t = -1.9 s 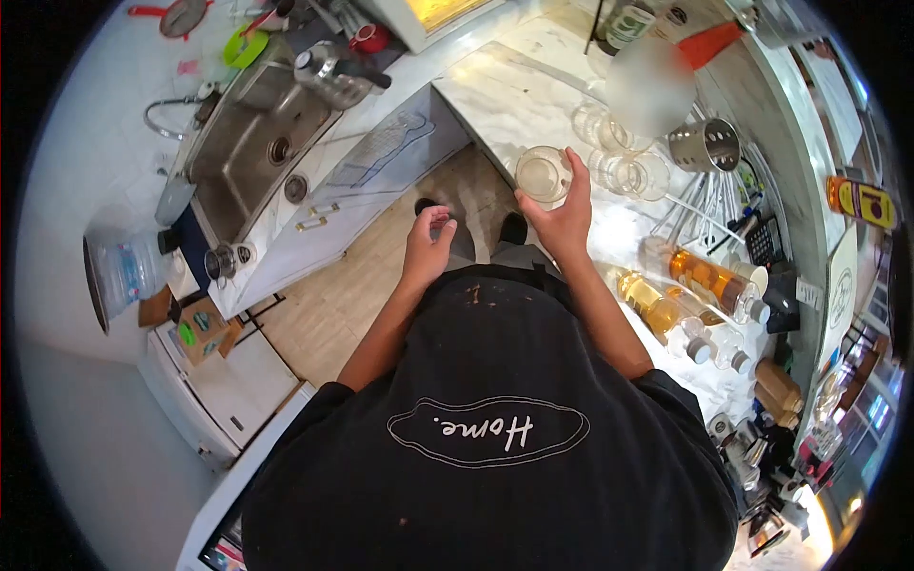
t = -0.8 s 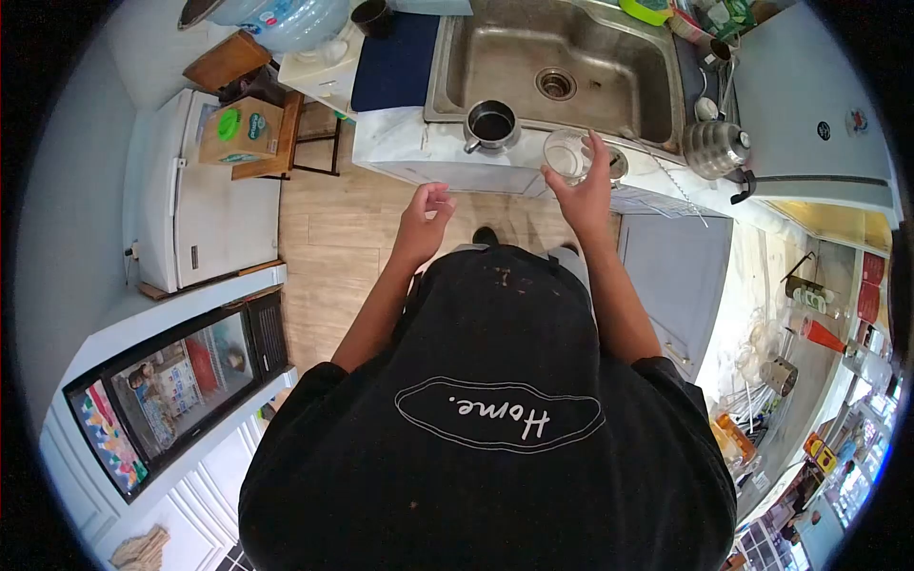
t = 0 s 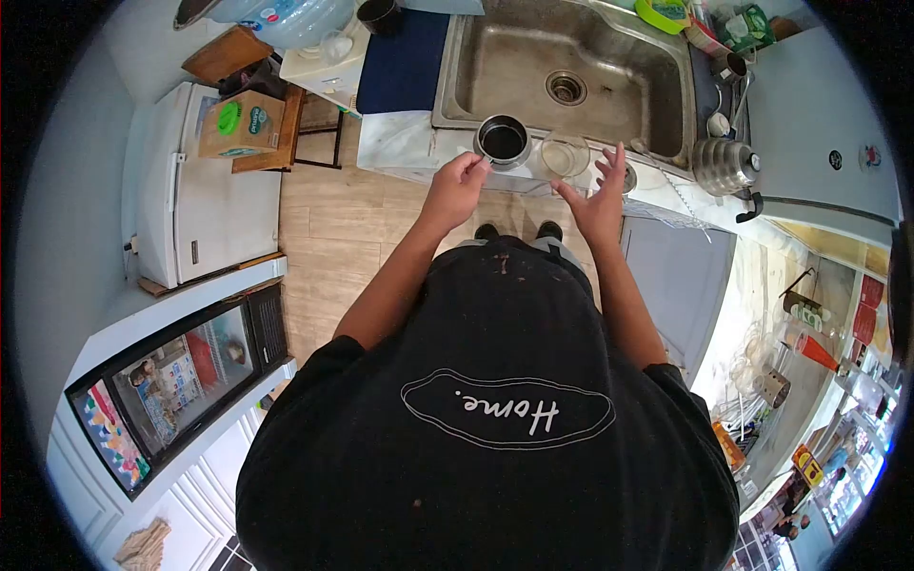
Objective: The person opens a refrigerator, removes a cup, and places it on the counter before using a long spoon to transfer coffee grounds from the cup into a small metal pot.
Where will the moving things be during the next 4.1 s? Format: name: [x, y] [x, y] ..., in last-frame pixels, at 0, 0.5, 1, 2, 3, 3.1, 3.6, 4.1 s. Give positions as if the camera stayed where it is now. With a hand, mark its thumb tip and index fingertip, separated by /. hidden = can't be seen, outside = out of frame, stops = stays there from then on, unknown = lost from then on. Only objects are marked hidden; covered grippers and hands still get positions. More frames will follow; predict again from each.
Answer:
small metal filter pot with handle: [503, 140] [501, 117] [570, 146] [568, 150] [565, 144] stops
long metal bar spoon: [676, 190] [676, 190] [676, 190] [676, 190] [676, 190] [676, 190] [678, 194] [680, 209]
left hand: [485, 165]/[484, 168] [473, 143]/[485, 152] [545, 166]/[549, 178] [556, 174]/[551, 184] [562, 170]/[549, 173] [567, 171]/[554, 173] [565, 187]/[540, 163] [559, 200]/[533, 175]
right hand: [554, 184]/[621, 145] [589, 186]/[655, 143] [636, 188]/[690, 153] [649, 188]/[669, 161] [665, 194]/[678, 177] [665, 195]/[676, 180] [668, 187]/[675, 180] [680, 209]/[678, 206]

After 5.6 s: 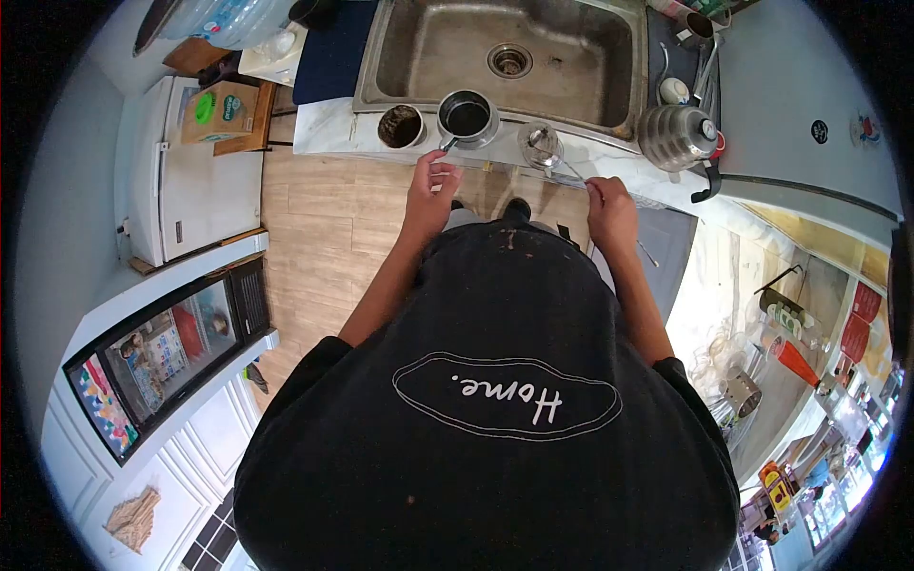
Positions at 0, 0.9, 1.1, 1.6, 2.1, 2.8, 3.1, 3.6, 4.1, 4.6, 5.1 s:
white paper cup of coffee grounds: [401, 127] [401, 127] [401, 127] [401, 127] [401, 127] [401, 127] [400, 129] [382, 147] [354, 149] [357, 149] [334, 130]
long metal bar spoon: [594, 190] [280, 171] [262, 165] [235, 164] [225, 163] [77, 226] [107, 217] [104, 247] [103, 272] [98, 270] [165, 226]
round metal filter press disc: [538, 140] [471, 116] [470, 118] [467, 121] [468, 117] [468, 117] [468, 117] hidden hidden hidden hidden
left hand: [459, 172]/[443, 153] [446, 154]/[442, 148] [448, 155]/[444, 148] [449, 154]/[445, 148] [448, 153]/[446, 145] [396, 168]/[371, 143] [415, 156]/[381, 117] [392, 173]/[370, 127] [370, 169]/[343, 131] [371, 171]/[348, 128] [355, 151]/[317, 108]
right hand: [591, 185]/[592, 184] [538, 150]/[538, 149] [534, 149]/[534, 147] [534, 149]/[533, 148] [553, 150]/[550, 145] [483, 147]/[464, 129] [467, 144]/[446, 124] [436, 157]/[417, 138] [429, 175]/[404, 144] [380, 168]/[378, 157] [330, 193]/[322, 181]

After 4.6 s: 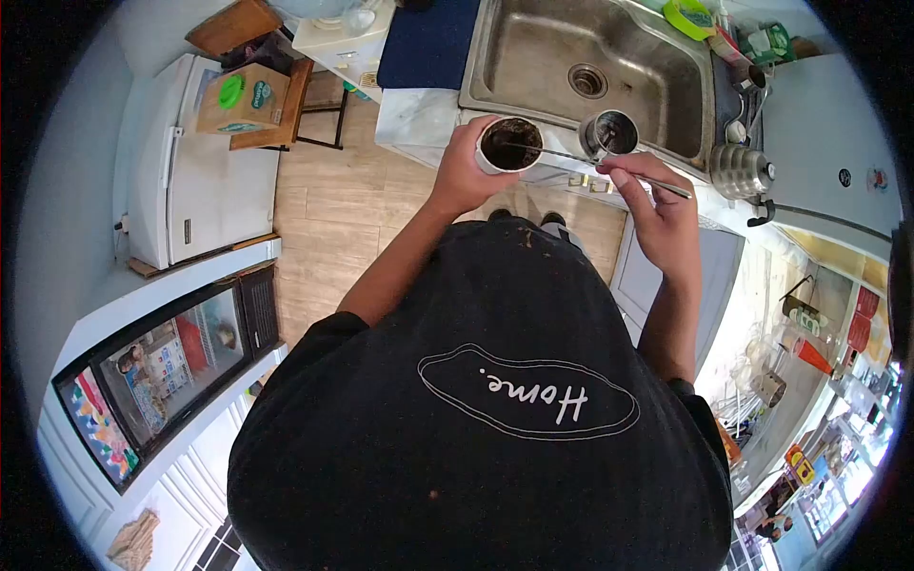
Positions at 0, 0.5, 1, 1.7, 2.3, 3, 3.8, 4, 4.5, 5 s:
white paper cup of coffee grounds: [508, 146] [509, 118] [505, 109] [521, 114] [523, 112] [541, 122] [575, 141] [572, 148] [580, 161] [618, 164]
long metal bar spoon: [594, 161] [610, 176] [626, 179] [645, 190] [644, 184] [660, 176] [738, 188] [727, 178] [711, 169] [741, 168]
left hand: [519, 172]/[499, 121] [524, 148]/[491, 88] [535, 135]/[472, 77] [553, 137]/[486, 84] [554, 138]/[489, 82] [563, 148]/[509, 85] [582, 161]/[546, 114] [582, 166]/[541, 126] [596, 178]/[544, 141] [614, 179]/[592, 136]
right hand: [611, 175]/[608, 163] [616, 192]/[621, 179] [664, 210]/[657, 190] [684, 220]/[677, 204] [685, 216]/[672, 192] [716, 208]/[695, 191] [786, 222]/[769, 208] [763, 196]/[745, 188] [730, 180]/[714, 167] [770, 183]/[756, 173]

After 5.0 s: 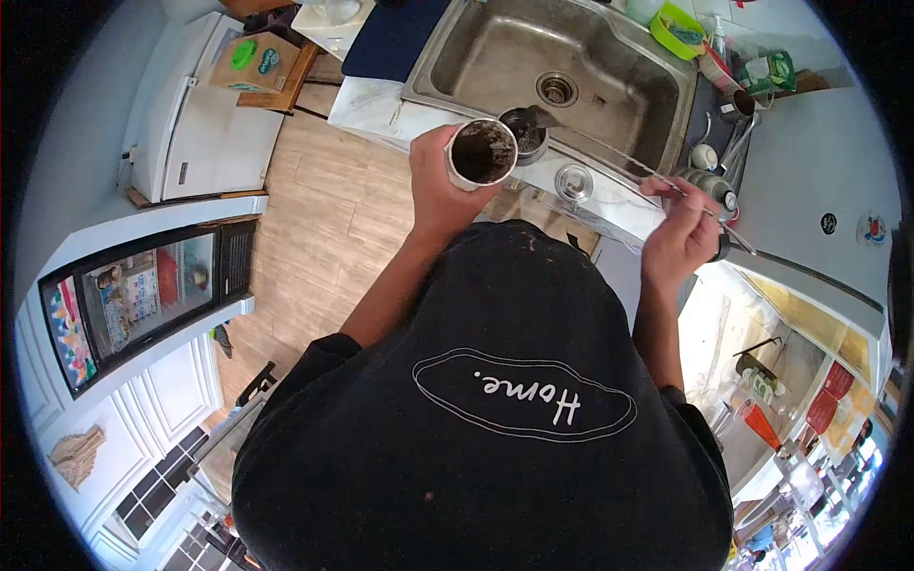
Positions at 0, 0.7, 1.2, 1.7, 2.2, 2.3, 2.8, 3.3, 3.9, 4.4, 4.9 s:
white paper cup of coffee grounds: [481, 154] [542, 139] [567, 144] [569, 142] [522, 124] [491, 121] [446, 135] [444, 132] [456, 80] [423, 68] [409, 65]
long metal bar spoon: [653, 173] [675, 216] [687, 225] [686, 216] [689, 207] [692, 204] [649, 176] [636, 173] [574, 132] [492, 105] [447, 108]
left hand: [497, 174]/[462, 126] [559, 168]/[533, 107] [571, 169]/[557, 106] [575, 166]/[561, 106] [539, 152]/[505, 94] [517, 148]/[475, 98] [475, 154]/[429, 116] [471, 152]/[426, 113] [473, 109]/[440, 44] [438, 96]/[410, 32] [426, 94]/[394, 27]
right hand: [692, 194]/[675, 182] [724, 271]/[709, 229] [722, 269]/[710, 233] [726, 250]/[710, 221] [754, 254]/[730, 229] [758, 253]/[735, 227] [688, 191]/[669, 181] [681, 194]/[658, 177] [638, 165]/[622, 145] [533, 133]/[534, 115] [471, 134]/[476, 118]

